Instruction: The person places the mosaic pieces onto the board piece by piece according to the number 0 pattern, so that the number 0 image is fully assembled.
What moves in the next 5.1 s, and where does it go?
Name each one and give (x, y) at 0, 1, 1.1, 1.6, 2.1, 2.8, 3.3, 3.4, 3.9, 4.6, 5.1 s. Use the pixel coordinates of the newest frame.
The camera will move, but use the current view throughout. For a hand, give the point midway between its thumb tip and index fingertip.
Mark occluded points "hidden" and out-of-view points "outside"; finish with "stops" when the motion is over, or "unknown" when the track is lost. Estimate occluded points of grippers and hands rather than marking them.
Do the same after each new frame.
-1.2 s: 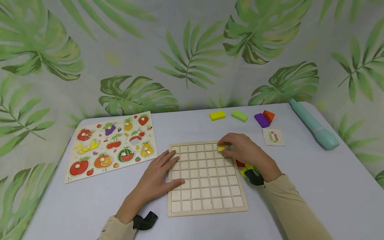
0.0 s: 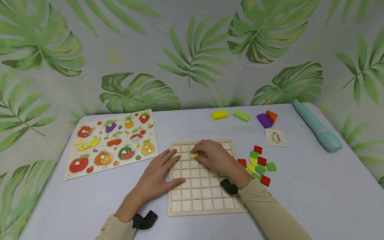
red square tile: (258, 149) (258, 149) (258, 149) (258, 149) (258, 149) (258, 148) (251, 144) (247, 143) (229, 144) (205, 151) (202, 155)
right hand: (196, 156) (198, 158) (200, 158) (222, 153) (245, 145) (258, 148) (252, 145) (249, 145) (231, 145) (207, 151) (204, 154)

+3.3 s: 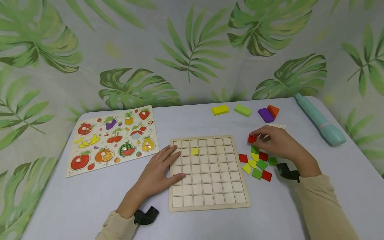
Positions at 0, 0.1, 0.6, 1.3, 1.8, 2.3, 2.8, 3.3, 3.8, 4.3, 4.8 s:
red square tile: (252, 139) (248, 139) (230, 140) (206, 148) (203, 151) stops
right hand: (254, 140) (250, 140) (232, 140) (208, 147) (205, 151) (206, 151) (227, 149) (242, 151) (255, 153) (252, 161) (247, 170)

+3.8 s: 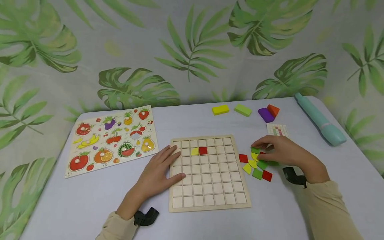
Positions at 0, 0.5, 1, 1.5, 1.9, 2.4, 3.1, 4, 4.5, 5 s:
yellow quarter-circle tile: (247, 169) (247, 169) (247, 168) (249, 158) (248, 156) (236, 153) (215, 148) (211, 150) stops
red square tile: (243, 158) (243, 158) (243, 158) (241, 150) (240, 147) stops
right hand: (256, 153) (252, 161) (248, 170) (250, 161) (248, 157) (237, 153) (217, 149) (211, 151) (223, 148) (239, 145)

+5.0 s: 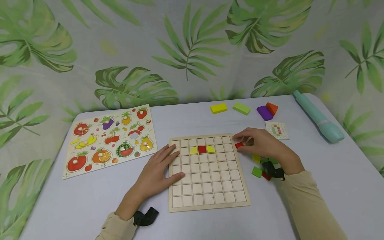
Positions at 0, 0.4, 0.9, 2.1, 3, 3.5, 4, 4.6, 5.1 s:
red square tile: (239, 145) (239, 146) (239, 144) (213, 156) stops
right hand: (238, 144) (241, 146) (241, 145) (214, 157) (219, 155) (237, 152) (256, 151) (263, 152) (260, 151)

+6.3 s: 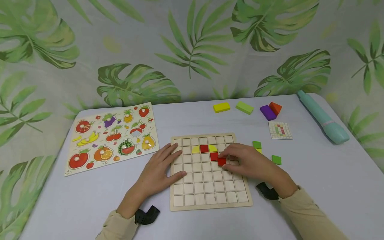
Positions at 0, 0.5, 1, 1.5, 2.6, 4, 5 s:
red square tile: (222, 161) (216, 165) stops
red square tile: (269, 175) (269, 175) (269, 175) (269, 175) (270, 174) (220, 175) (217, 175)
right hand: (223, 163) (216, 166) (219, 166) (242, 162) (271, 176) (220, 176) (234, 163)

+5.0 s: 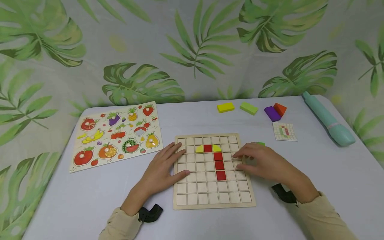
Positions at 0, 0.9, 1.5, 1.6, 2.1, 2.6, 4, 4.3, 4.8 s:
yellow quarter-circle tile: (262, 152) (262, 152) (260, 151) (260, 152) (250, 155) (229, 174) (222, 185) stops
right hand: (238, 163) (263, 153) (260, 154) (258, 154) (249, 157) (229, 176) (223, 187) (226, 182) (248, 151)

